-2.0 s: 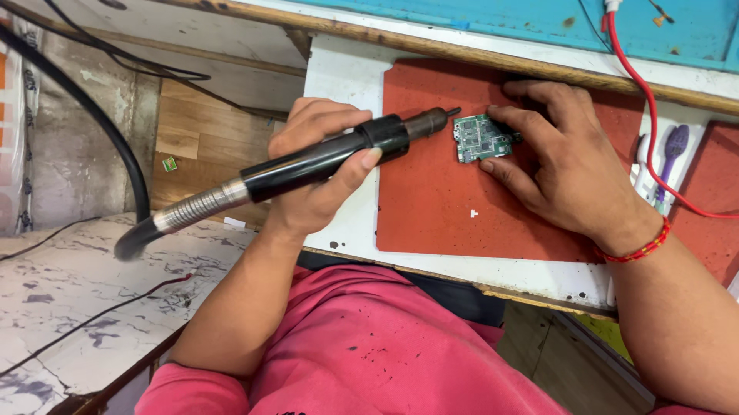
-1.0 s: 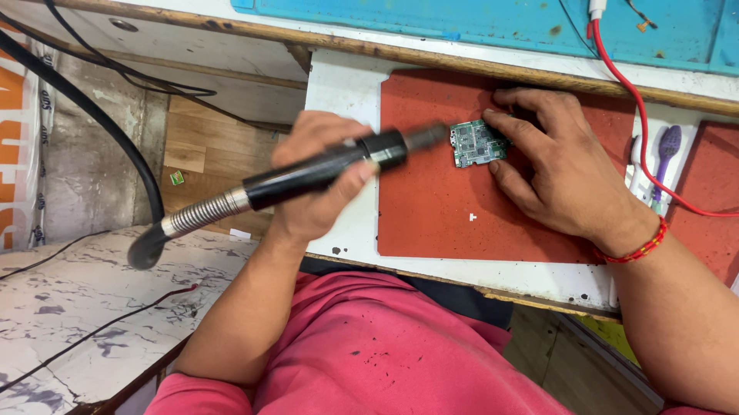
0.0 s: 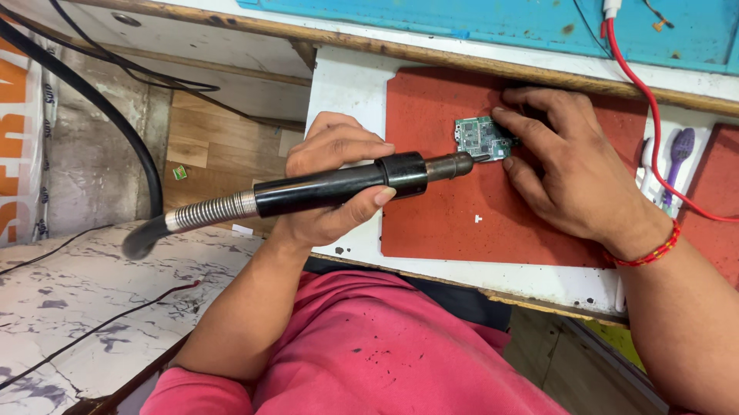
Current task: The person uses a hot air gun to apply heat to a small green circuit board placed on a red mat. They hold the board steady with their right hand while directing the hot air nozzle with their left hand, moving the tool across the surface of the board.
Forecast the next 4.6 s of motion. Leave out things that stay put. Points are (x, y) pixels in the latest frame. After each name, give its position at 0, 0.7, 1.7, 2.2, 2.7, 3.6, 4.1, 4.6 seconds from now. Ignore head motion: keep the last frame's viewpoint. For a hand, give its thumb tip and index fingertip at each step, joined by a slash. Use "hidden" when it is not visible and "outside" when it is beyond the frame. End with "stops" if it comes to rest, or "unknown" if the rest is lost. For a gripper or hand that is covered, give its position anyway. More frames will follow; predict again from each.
black hot air gun: (322, 189) (308, 166) (307, 165) (305, 166) (319, 179) (321, 186) (313, 175) (306, 167)
small green circuit board: (485, 138) (487, 132) (476, 139) (474, 141) (464, 149) (461, 149) (465, 145) (478, 134)
left hand: (392, 197)/(387, 151) (374, 164)/(367, 137) (376, 153)/(365, 120) (376, 157)/(364, 121) (386, 187)/(384, 140) (396, 196)/(388, 149) (385, 168)/(372, 129) (372, 154)/(361, 120)
right hand: (511, 164)/(497, 112) (517, 148)/(510, 101) (503, 161)/(495, 108) (504, 156)/(499, 106) (494, 158)/(487, 115) (491, 163)/(486, 122) (497, 159)/(492, 115) (508, 150)/(510, 109)

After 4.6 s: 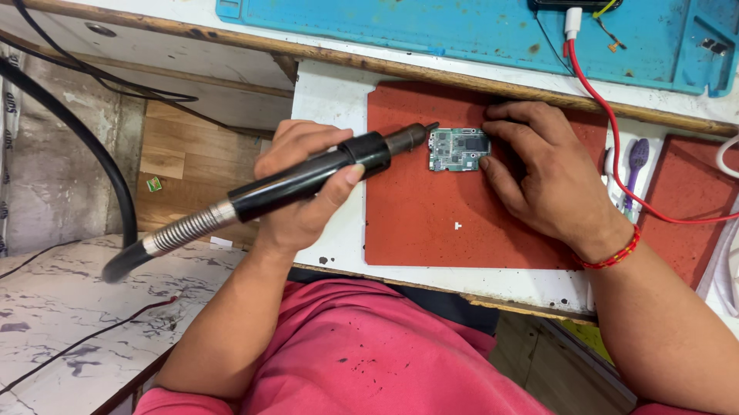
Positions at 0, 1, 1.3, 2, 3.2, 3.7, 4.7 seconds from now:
black hot air gun: (293, 183) (295, 183) (303, 193) (308, 200) (311, 198) (317, 199) (308, 190)
small green circuit board: (458, 149) (467, 146) (465, 153) (465, 148) (452, 160) (445, 160) (461, 150)
left hand: (358, 170)/(346, 137) (362, 172)/(350, 138) (372, 191)/(362, 153) (376, 202)/(371, 163) (377, 204)/(371, 160) (386, 208)/(379, 164) (374, 186)/(363, 148)
right hand: (487, 163)/(487, 125) (490, 168)/(476, 120) (492, 173)/(474, 125) (486, 172)/(482, 119) (481, 171)/(474, 132) (476, 174)/(472, 135) (489, 163)/(489, 125)

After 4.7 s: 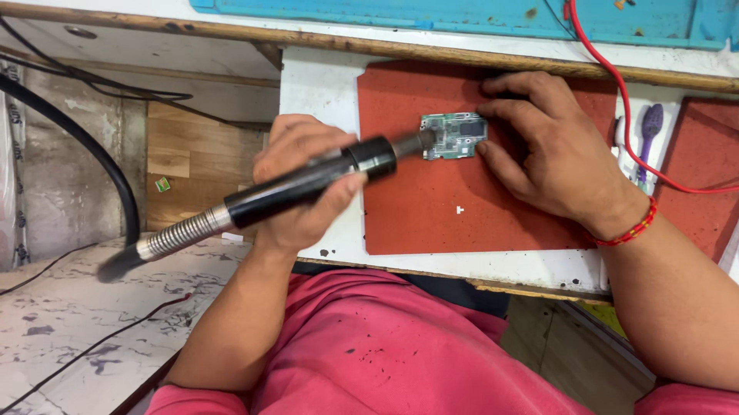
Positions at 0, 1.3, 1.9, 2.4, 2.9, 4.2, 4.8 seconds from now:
black hot air gun: (294, 188) (281, 180) (292, 200) (283, 196) (299, 199) (278, 182) (282, 182)
left hand: (362, 178)/(349, 141) (350, 163)/(337, 130) (363, 196)/(356, 153) (353, 189)/(346, 150) (370, 200)/(358, 154) (350, 170)/(336, 131) (351, 172)/(337, 134)
right hand: (484, 146)/(482, 106) (483, 158)/(467, 107) (487, 155)/(473, 100) (484, 154)/(477, 99) (485, 151)/(475, 102) (486, 150)/(474, 105) (470, 160)/(466, 102)

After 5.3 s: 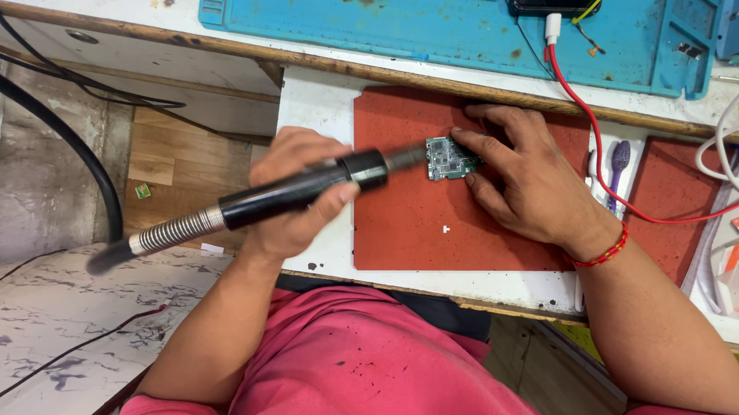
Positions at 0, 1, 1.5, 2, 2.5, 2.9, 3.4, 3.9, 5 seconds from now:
left hand: (356, 192)/(347, 156) (354, 187)/(343, 151) (357, 195)/(350, 158) (355, 201)/(349, 165) (357, 201)/(350, 164) (360, 177)/(343, 140) (353, 173)/(337, 138) (353, 176)/(339, 138) (355, 197)/(348, 162)
right hand: (473, 180)/(456, 132) (462, 184)/(457, 134) (466, 183)/(460, 128) (461, 179)/(463, 124) (468, 177)/(465, 126) (470, 176)/(465, 132) (477, 165)/(470, 126) (477, 166)/(465, 133) (465, 178)/(460, 127)

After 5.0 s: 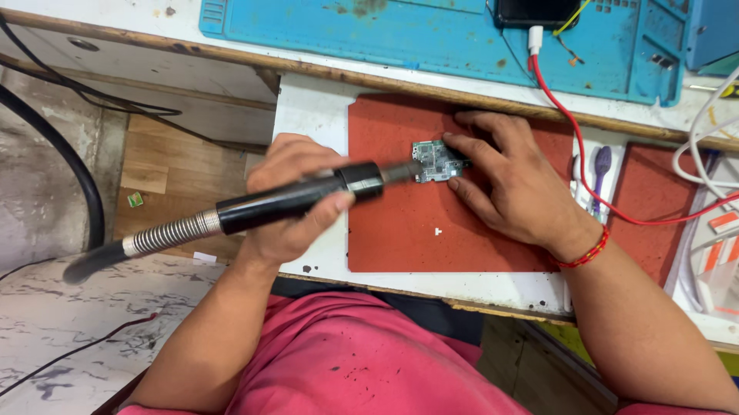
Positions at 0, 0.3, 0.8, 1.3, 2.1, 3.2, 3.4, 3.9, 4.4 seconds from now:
left hand: (350, 200)/(343, 167) (344, 187)/(331, 156) (336, 191)/(326, 158) (343, 211)/(339, 178) (340, 192)/(330, 160) (353, 217)/(347, 177) stops

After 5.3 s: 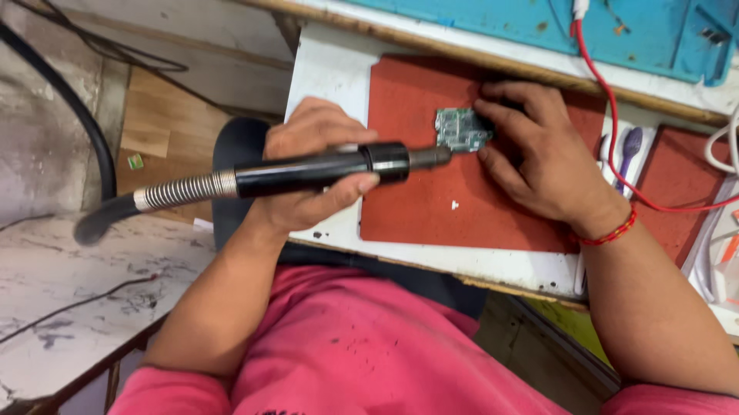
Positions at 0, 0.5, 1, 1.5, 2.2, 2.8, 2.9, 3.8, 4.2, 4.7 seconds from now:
black hot air gun: (305, 174) (293, 181) (291, 169) (291, 168) (289, 169) (296, 185) (286, 168) (289, 171) (297, 181) (297, 170)
left hand: (369, 183)/(364, 143) (363, 183)/(355, 140) (359, 164)/(347, 130) (358, 164)/(344, 127) (359, 165)/(345, 127) (367, 190)/(359, 147) (359, 169)/(347, 133) (357, 164)/(345, 131) (366, 183)/(357, 143) (364, 161)/(348, 127)
right hand: (487, 153)/(480, 103) (476, 159)/(468, 109) (476, 160)/(470, 112) (476, 157)/(470, 109) (478, 160)/(476, 109) (476, 160)/(472, 110) (477, 159)/(471, 112) (478, 149)/(471, 110) (482, 147)/(471, 106) (464, 160)/(464, 106)

